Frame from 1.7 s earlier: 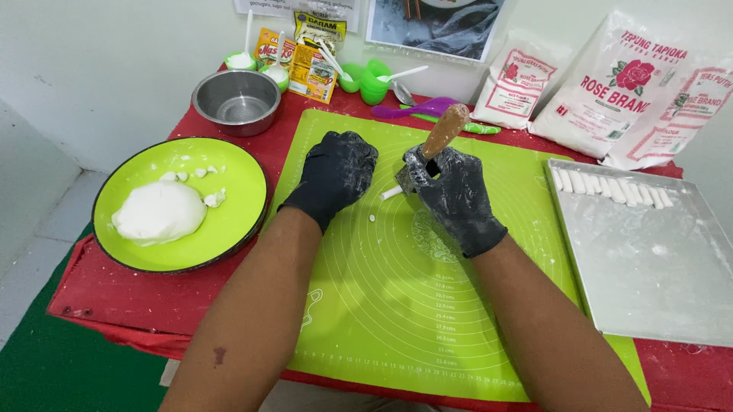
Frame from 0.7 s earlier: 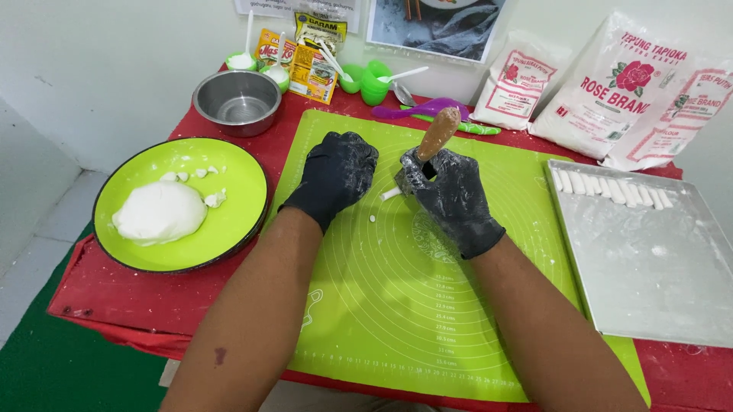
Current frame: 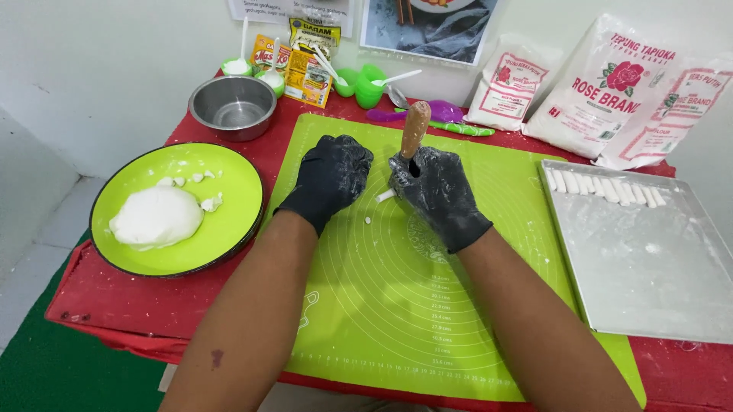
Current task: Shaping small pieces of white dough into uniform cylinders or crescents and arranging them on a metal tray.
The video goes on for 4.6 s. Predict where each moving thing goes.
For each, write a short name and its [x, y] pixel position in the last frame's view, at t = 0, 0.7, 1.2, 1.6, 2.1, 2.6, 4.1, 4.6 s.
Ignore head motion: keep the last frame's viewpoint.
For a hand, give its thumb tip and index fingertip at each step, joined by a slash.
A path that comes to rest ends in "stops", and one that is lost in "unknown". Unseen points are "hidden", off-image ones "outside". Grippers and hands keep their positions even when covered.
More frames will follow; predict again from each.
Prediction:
wooden-handled metal scraper: [409, 149] [409, 148] [432, 137] [507, 133] [482, 145] [484, 146] [469, 152] [443, 172]
left hand: [371, 164]/[367, 159] [373, 165]/[368, 153] [374, 165]/[368, 155] [394, 174]/[394, 168] [397, 177]/[407, 176] [394, 177]/[405, 178] [384, 169]/[388, 167] [385, 169]/[388, 167]
right hand: [397, 161]/[412, 176] [399, 156]/[412, 169] [411, 147]/[418, 153] [482, 132]/[481, 129] [469, 151]/[470, 163] [462, 152]/[470, 160] [458, 160]/[467, 157] [427, 183]/[441, 189]

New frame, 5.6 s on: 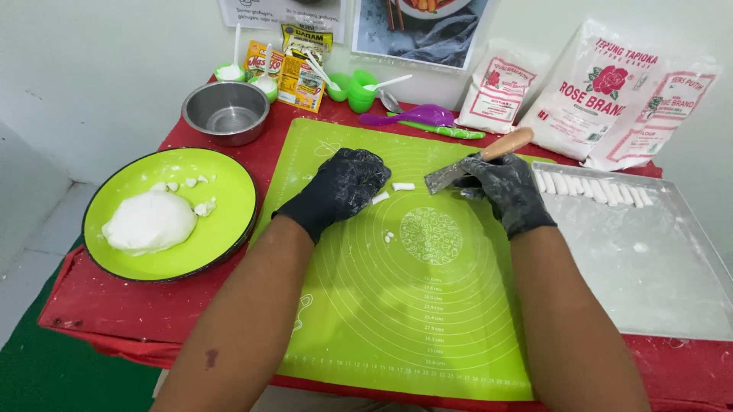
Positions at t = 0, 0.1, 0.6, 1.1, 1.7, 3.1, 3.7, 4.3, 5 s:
wooden-handled metal scraper: [478, 160] [475, 164] [466, 173] [458, 174] [460, 148] [457, 180] [466, 200] [464, 203] [465, 208]
small white dough cylinder: [403, 187] [403, 187] [403, 187] [403, 186] [412, 139] [436, 161] [449, 191] [445, 195] [444, 202]
left hand: [386, 180]/[390, 177] [387, 182]/[391, 178] [393, 181]/[394, 171] [389, 182]/[393, 175] [386, 156]/[388, 151] [422, 186]/[431, 182] [429, 200]/[432, 169] [427, 199]/[433, 181] [428, 211]/[436, 191]
right hand: [472, 163]/[479, 161] [470, 167]/[476, 162] [457, 195]/[457, 175] [449, 176]/[450, 171] [440, 173]/[443, 143] [443, 179]/[448, 154] [454, 198]/[456, 171] [451, 202]/[450, 177] [447, 206]/[449, 182]

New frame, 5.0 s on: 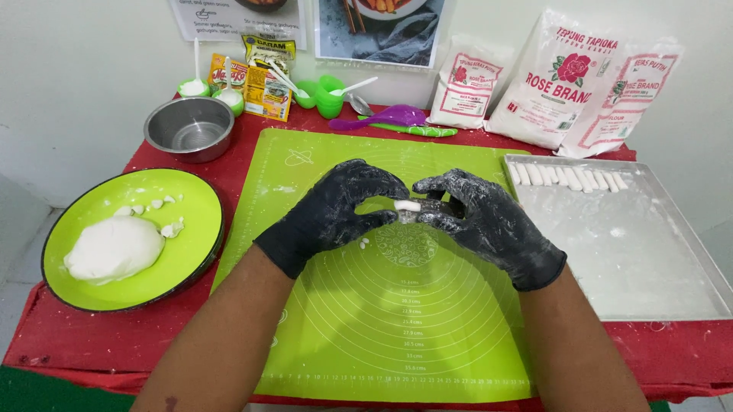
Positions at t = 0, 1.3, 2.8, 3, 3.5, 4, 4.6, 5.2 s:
wooden-handled metal scraper: [435, 208] [495, 177] [652, 193] [649, 192] [649, 193] [651, 196] [649, 202] [698, 157]
small white dough cylinder: [407, 206] [472, 166] [633, 177] stops
left hand: [398, 215]/[405, 194] [388, 210]/[394, 182] [379, 204]/[392, 184] stops
right hand: [417, 209]/[417, 184] [487, 190]/[487, 174] [645, 195]/[633, 182] [638, 202]/[629, 184] [643, 206]/[640, 186] [661, 221]/[638, 189] [661, 225]/[630, 193] [676, 172]/[678, 164]

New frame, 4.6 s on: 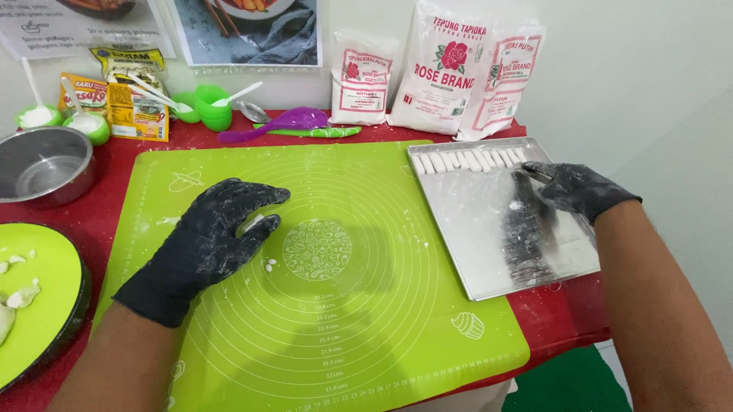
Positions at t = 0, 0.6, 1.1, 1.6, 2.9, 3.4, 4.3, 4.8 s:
wooden-handled metal scraper: [538, 173] [570, 127] [548, 122] [549, 121] [300, 190] [290, 197] [293, 202] [276, 209]
left hand: [275, 219]/[286, 196] [275, 220]/[286, 196] [272, 223]/[283, 198] [272, 221]/[283, 198] [250, 228]/[238, 186] [252, 229]/[242, 185] [249, 229]/[239, 185] [243, 217]/[229, 176]
right hand: [550, 193]/[524, 167] [555, 143]/[557, 135] [528, 150]/[543, 135] [530, 142]/[543, 135] [304, 200]/[284, 189] [287, 208]/[271, 195] [301, 214]/[288, 205] [271, 221]/[263, 207]

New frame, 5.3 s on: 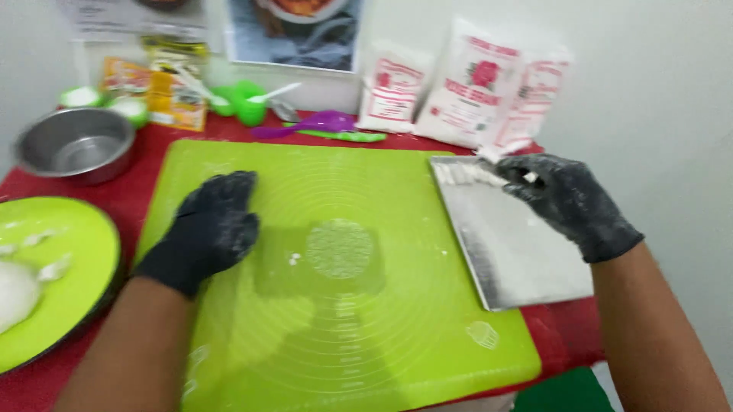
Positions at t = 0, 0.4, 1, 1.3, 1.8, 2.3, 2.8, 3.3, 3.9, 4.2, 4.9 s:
wooden-handled metal scraper: [515, 171] [589, 193] [569, 178] [564, 179] [561, 180] [563, 184] [562, 186] [563, 191] [543, 170] [363, 238] [322, 212]
small white dough cylinder: [489, 154] [573, 178] [554, 162] [551, 164] [549, 167] stops
left hand: [252, 223]/[251, 178] [250, 220]/[252, 178] [252, 225]/[253, 182] [251, 227]/[252, 183] [252, 226]/[255, 183] [251, 227]/[253, 183] [251, 227]/[252, 183] [251, 230]/[252, 184] [251, 225]/[251, 181] [262, 217]/[255, 179] [273, 212]/[270, 174]
right hand: [506, 186]/[504, 165] [588, 199]/[580, 187] [563, 183]/[557, 172] [568, 189]/[552, 171] [563, 197]/[550, 168] [573, 206]/[549, 174] [570, 210]/[550, 178] [560, 211]/[549, 182] [555, 202]/[530, 166] [382, 266]/[362, 238] [336, 236]/[320, 209]

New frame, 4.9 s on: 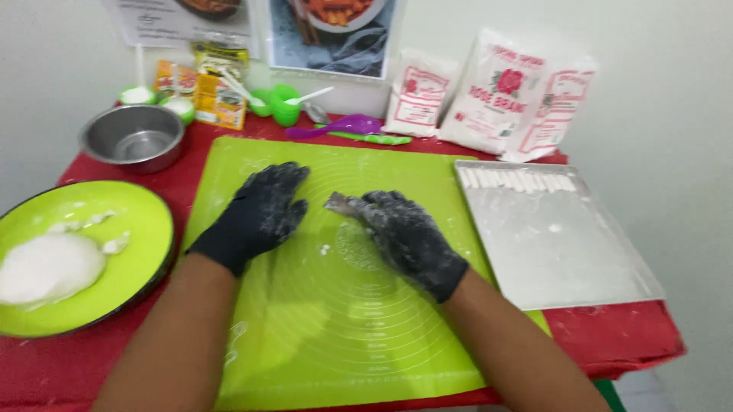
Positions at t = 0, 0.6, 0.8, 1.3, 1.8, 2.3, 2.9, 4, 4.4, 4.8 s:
wooden-handled metal scraper: [349, 207] [367, 221] stops
left hand: [303, 205]/[303, 170] [305, 179]/[298, 150] [305, 177]/[296, 150] [304, 176]/[299, 153] [302, 174]/[300, 152] [302, 172]/[298, 150] [300, 178]/[298, 155] [304, 188]/[303, 166] stops
right hand: [362, 229]/[348, 204] [353, 277]/[327, 260] [356, 284]/[331, 267] [351, 277]/[328, 255] [350, 268]/[329, 245] [337, 267]/[318, 246] [333, 264]/[315, 243] [341, 263]/[327, 249] [343, 264]/[331, 251] [333, 268]/[322, 257]

